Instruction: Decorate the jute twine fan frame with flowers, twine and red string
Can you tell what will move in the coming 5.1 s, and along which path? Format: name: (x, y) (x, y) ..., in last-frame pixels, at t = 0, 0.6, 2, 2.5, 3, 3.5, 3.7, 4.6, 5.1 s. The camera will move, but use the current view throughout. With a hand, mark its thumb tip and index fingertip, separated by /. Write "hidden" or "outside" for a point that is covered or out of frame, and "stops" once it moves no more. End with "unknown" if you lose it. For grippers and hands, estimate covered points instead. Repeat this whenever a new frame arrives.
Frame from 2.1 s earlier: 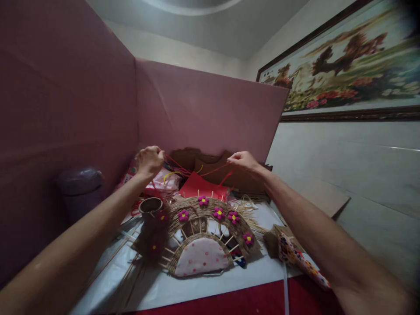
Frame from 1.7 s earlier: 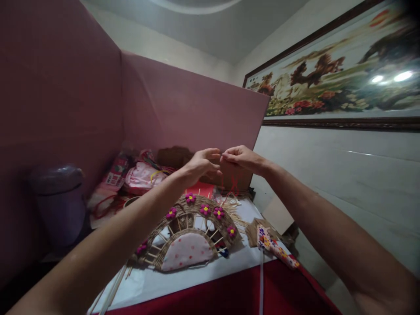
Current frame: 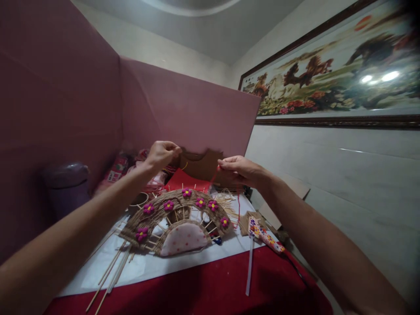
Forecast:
red string: (214, 178) (216, 185) (180, 208) (184, 212) (187, 221) (193, 213) (196, 217) (195, 220) (197, 223)
left hand: (183, 151)/(183, 155) (224, 185)/(216, 175) (181, 203)/(179, 210) (179, 215)/(177, 223) (190, 222)/(187, 226) (191, 226)/(188, 230) (191, 226)/(188, 227) (195, 233)/(191, 236) (197, 235)/(196, 236)
right hand: (218, 162)/(222, 171) (216, 141)/(217, 151) (179, 208)/(184, 213) (195, 204)/(195, 206) (193, 208)/(191, 205) (201, 202)/(201, 201) (199, 205)/(199, 204) (199, 202)/(201, 203) (205, 198)/(207, 198)

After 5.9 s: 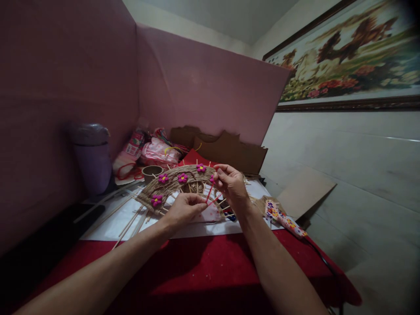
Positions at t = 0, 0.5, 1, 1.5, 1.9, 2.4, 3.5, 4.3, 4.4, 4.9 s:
red string: (210, 192) (211, 192) (211, 193) (210, 192) (211, 189) (213, 188) (220, 189) stops
left hand: (210, 206)/(208, 208) (205, 190)/(205, 201) (210, 203)/(209, 186) (212, 203)/(213, 205) (206, 201)/(205, 200) (206, 203)/(207, 201) (205, 206)/(207, 202) (204, 203)/(209, 198) stops
right hand: (217, 169)/(217, 168) (219, 169)/(225, 167) (218, 168)/(223, 167) (220, 168)/(225, 166) (225, 165)/(229, 165) stops

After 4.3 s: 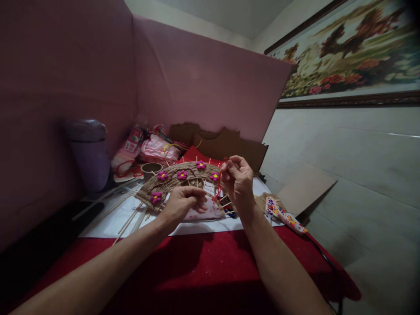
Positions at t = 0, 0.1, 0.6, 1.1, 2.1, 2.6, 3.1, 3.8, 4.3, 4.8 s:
red string: (219, 187) (219, 187) (218, 187) (218, 188) (218, 189) (218, 190) (217, 190) (208, 196) (202, 193) (204, 194)
left hand: (204, 200)/(209, 195) (206, 199)/(208, 194) (205, 200)/(209, 194) (208, 198)/(208, 191) (208, 195)/(209, 189) (208, 196)/(210, 191) (210, 197)/(210, 196) (207, 193)/(206, 184) (206, 191)/(205, 195) (208, 190)/(204, 198)
right hand: (227, 161)/(232, 161) (227, 161)/(232, 160) (227, 161)/(232, 161) (227, 161)/(232, 161) (227, 161)/(232, 160) (227, 161)/(232, 161) (227, 160)/(231, 161) (210, 171)/(215, 169) (203, 177)/(206, 173) (206, 173)/(209, 169)

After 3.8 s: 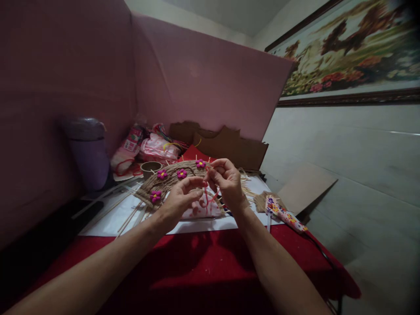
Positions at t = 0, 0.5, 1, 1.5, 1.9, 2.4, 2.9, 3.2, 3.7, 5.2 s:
red string: (207, 194) (201, 191) (203, 192) (198, 185) (198, 183) (196, 185) (198, 187) (199, 189) (200, 191) (198, 194)
left hand: (206, 192)/(205, 183) (205, 189)/(204, 194) (207, 189)/(203, 197) (202, 184)/(200, 189) (201, 183)/(200, 188) (201, 183)/(198, 190) (203, 184)/(200, 194) (205, 187)/(201, 197) (199, 188)/(198, 184) (193, 178)/(190, 183)
right hand: (209, 169)/(214, 167) (201, 176)/(205, 171) (205, 172)/(208, 168) (199, 174)/(195, 181) (204, 169)/(194, 178) (193, 183)/(187, 181) (197, 178)/(192, 180) (200, 174)/(198, 180) (202, 171)/(202, 178) (192, 183)/(196, 186)

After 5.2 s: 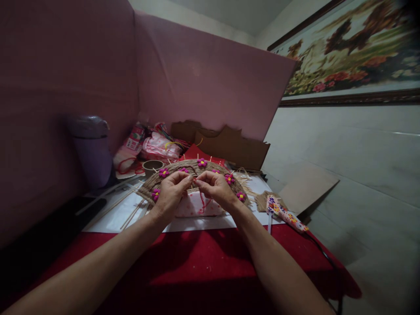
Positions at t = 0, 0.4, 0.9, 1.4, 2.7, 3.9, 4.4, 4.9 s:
left hand: (195, 176)/(192, 181) (195, 177)/(191, 179) (194, 174)/(193, 178) (193, 173)/(190, 176) (186, 169)/(182, 171) (183, 172)/(180, 170) (189, 176)/(187, 173) (187, 183)/(194, 181)

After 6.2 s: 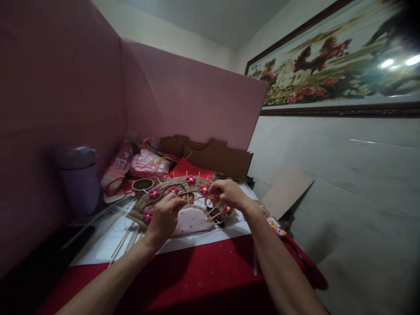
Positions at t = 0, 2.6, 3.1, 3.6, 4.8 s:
red string: (199, 198) (219, 197) (219, 197) (219, 197) hidden
red paper sheet: (188, 170) (188, 170) (188, 170) (196, 159) (180, 188)
right hand: (218, 195)/(209, 195) (199, 183)/(193, 180) (198, 178)/(197, 177) (211, 159)/(212, 159) (182, 208)/(190, 176)

